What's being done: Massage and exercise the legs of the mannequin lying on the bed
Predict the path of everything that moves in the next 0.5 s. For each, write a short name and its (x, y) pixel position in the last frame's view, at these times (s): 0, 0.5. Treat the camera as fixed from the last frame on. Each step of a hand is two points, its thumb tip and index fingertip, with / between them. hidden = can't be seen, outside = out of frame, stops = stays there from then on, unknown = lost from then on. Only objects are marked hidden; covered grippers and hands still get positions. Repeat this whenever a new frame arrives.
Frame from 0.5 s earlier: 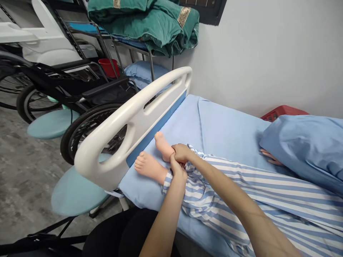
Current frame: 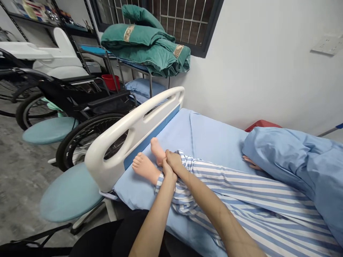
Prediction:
left hand: (142, 156)/(146, 155) (166, 158)/(169, 157)

